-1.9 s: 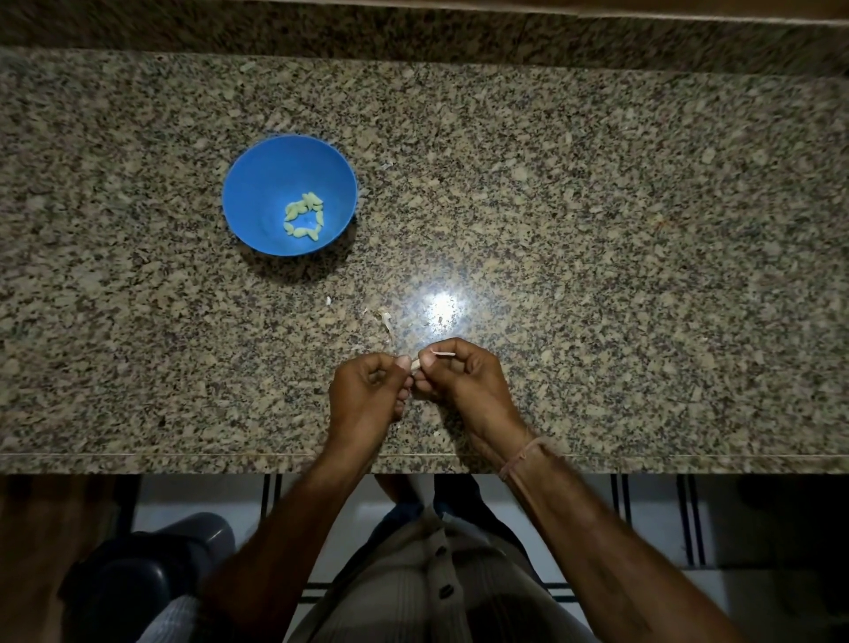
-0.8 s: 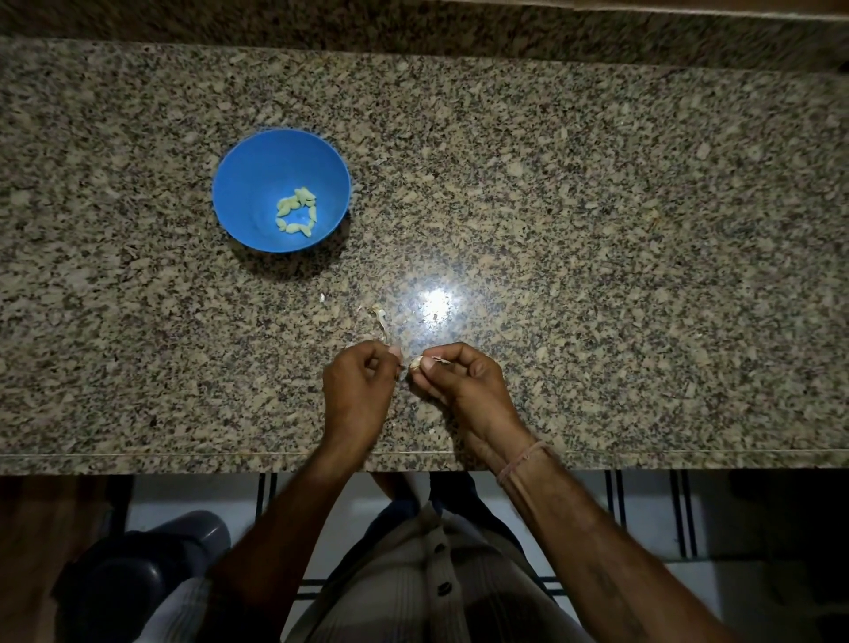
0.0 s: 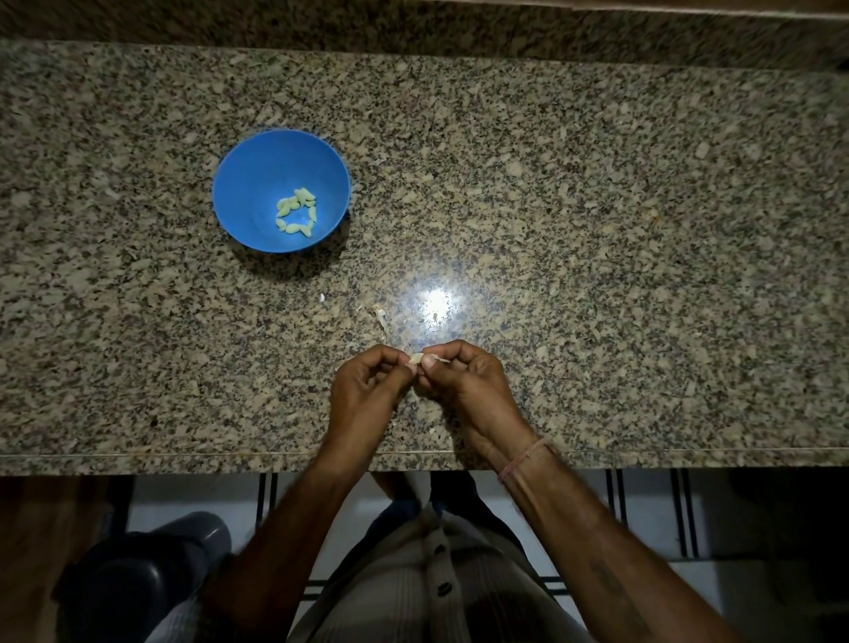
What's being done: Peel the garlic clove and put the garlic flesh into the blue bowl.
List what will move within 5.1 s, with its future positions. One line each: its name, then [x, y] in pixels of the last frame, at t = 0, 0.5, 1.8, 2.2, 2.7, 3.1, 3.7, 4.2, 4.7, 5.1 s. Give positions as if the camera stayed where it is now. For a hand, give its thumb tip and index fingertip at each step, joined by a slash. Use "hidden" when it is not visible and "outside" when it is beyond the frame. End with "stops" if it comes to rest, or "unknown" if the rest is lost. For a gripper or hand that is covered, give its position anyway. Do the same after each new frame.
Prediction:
left hand: [409, 367]/[415, 370] [413, 366]/[417, 363] [413, 364]/[417, 360] [418, 374]/[422, 372] [416, 372]/[418, 375] [415, 363]/[419, 371] [418, 361]/[422, 366] [407, 349]/[419, 369] [409, 351]/[414, 360] [410, 354]/[415, 350]
right hand: [422, 365]/[426, 359] [427, 364]/[431, 364] [427, 350]/[425, 369] [430, 354]/[432, 368] [431, 354]/[432, 369] [429, 354]/[427, 364] [429, 353]/[427, 363] [428, 347]/[425, 362] [422, 345]/[417, 360] [422, 339]/[422, 360]

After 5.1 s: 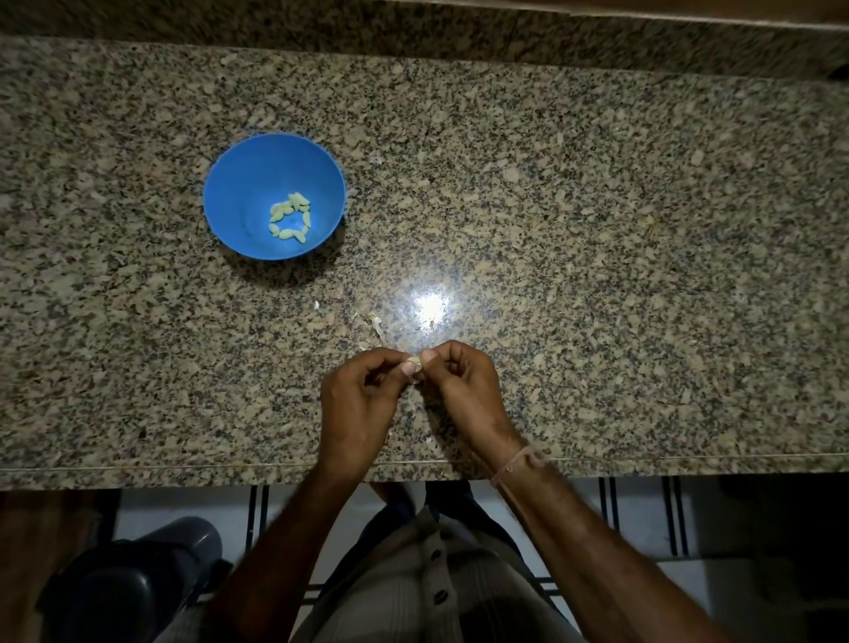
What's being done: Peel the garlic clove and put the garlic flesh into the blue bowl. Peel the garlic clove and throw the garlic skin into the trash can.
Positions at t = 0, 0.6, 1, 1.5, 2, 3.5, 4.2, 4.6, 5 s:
garlic clove: [414, 362] [394, 359] [378, 364] [358, 371] hidden hidden hidden hidden hidden
papery garlic skin: hidden [416, 368] [416, 379] [422, 383] [370, 394] [148, 572] outside outside hidden
left hand: [408, 363]/[412, 360] [390, 363]/[397, 366] [385, 381]/[374, 360] [429, 377]/[430, 382] [381, 394]/[378, 396] [164, 590]/[162, 595] outside outside [80, 639]/[111, 622]
right hand: [419, 348]/[419, 369] [428, 353]/[430, 370] [434, 364]/[425, 364] [471, 372]/[462, 353] [450, 382]/[439, 355] [163, 576]/[149, 618] outside outside [116, 596]/[107, 600]

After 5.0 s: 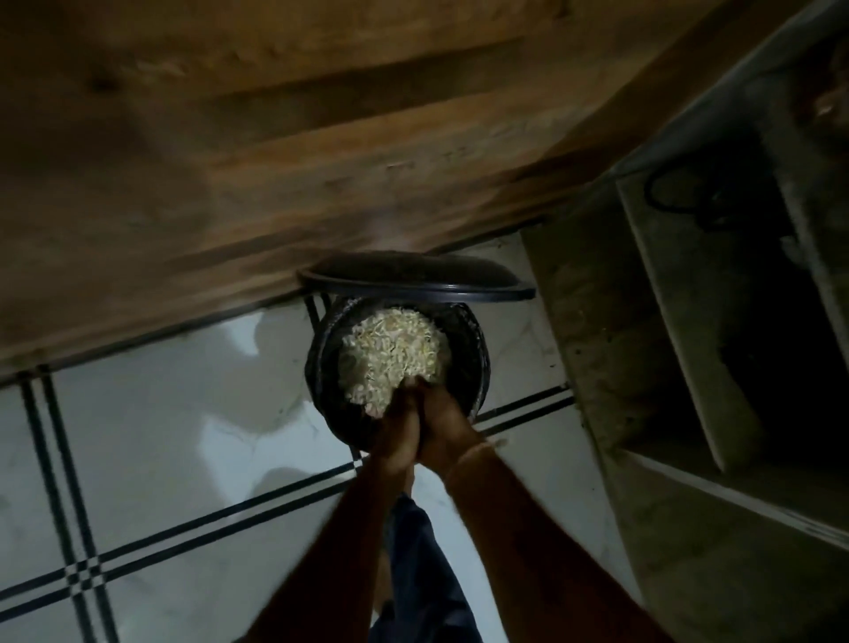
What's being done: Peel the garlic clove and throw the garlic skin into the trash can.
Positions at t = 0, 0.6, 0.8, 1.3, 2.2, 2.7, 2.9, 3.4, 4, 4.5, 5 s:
left hand: [399, 373]/[402, 385] outside unknown

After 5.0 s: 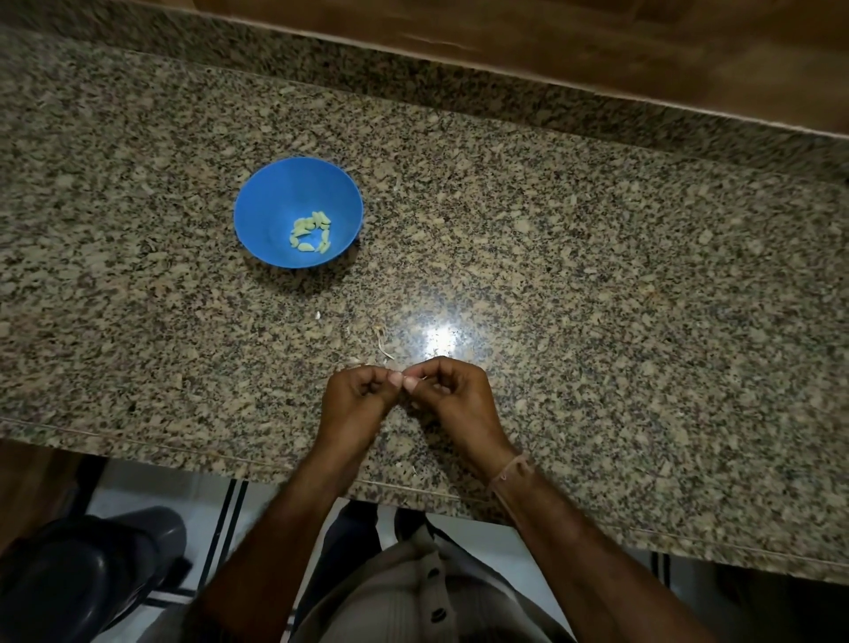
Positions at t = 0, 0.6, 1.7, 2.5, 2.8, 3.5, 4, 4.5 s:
garlic clove with thin stem: [402, 379] hidden [382, 408] hidden hidden [395, 382] stops
left hand: [398, 375]/[409, 384] [384, 400]/[376, 372] [378, 392]/[368, 410] [383, 377]/[383, 400] [382, 380]/[385, 398] [384, 382]/[389, 381] [382, 380]/[391, 380] [375, 374]/[387, 366]
right hand: [407, 379]/[409, 380] [416, 392]/[414, 399] [384, 406]/[381, 417] [394, 383]/[397, 407] [400, 381]/[403, 404] [404, 374]/[401, 400] [400, 371]/[394, 395] [400, 374]/[390, 391]

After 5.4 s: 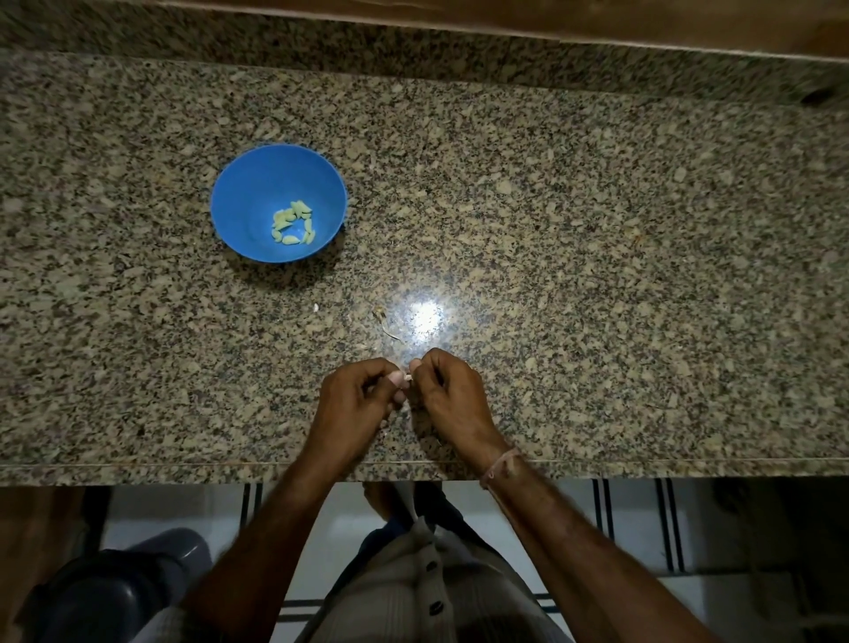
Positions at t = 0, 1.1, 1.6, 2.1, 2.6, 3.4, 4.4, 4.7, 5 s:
garlic clove with thin stem: [407, 378] [410, 362] [414, 365] hidden hidden [415, 358] [415, 349] [411, 361] [405, 351]
left hand: [398, 373]/[409, 387] [401, 356]/[407, 375] [410, 368]/[410, 370] [409, 364]/[411, 365] [401, 351]/[411, 367] [405, 350]/[416, 361] [409, 354]/[411, 345] [397, 349]/[396, 336] [399, 357]/[395, 345]
right hand: [416, 361]/[429, 388] [414, 355]/[411, 376] [424, 352]/[420, 370] [427, 351]/[423, 370] [425, 355]/[423, 362] [426, 347]/[423, 363] [433, 346]/[430, 361] [429, 350]/[425, 364] [412, 354]/[407, 342]

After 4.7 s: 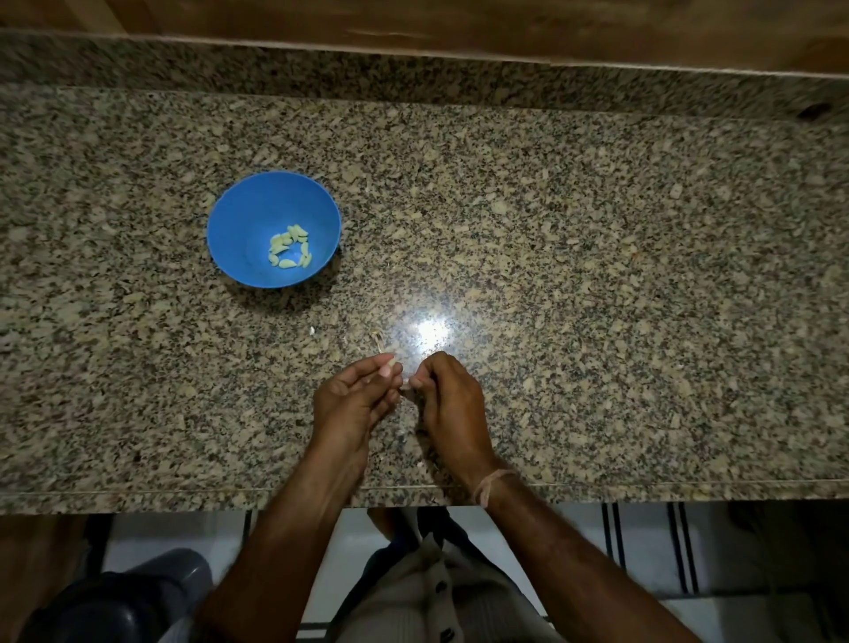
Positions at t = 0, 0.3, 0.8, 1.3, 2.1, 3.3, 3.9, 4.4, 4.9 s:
garlic clove with thin stem: [406, 384] [399, 375] [412, 367] [406, 369] [307, 381] [314, 383] stops
garlic skin scraps: hidden hidden hidden hidden [380, 345] [368, 386] [317, 469] [323, 473] [325, 493]
left hand: [392, 372]/[391, 359] [394, 380]/[390, 368] [396, 372]/[402, 352] [396, 368]/[401, 368] [316, 387]/[303, 372] [341, 366]/[373, 357] [278, 443]/[308, 451] [282, 447]/[312, 458] [285, 462]/[316, 474]
right hand: [425, 372]/[420, 387] [407, 378]/[402, 365] [417, 359]/[411, 372] [417, 372]/[410, 364] [422, 411]/[423, 374] [375, 382]/[363, 371] [373, 402]/[364, 338] [387, 408]/[351, 372] [434, 463]/[390, 426]

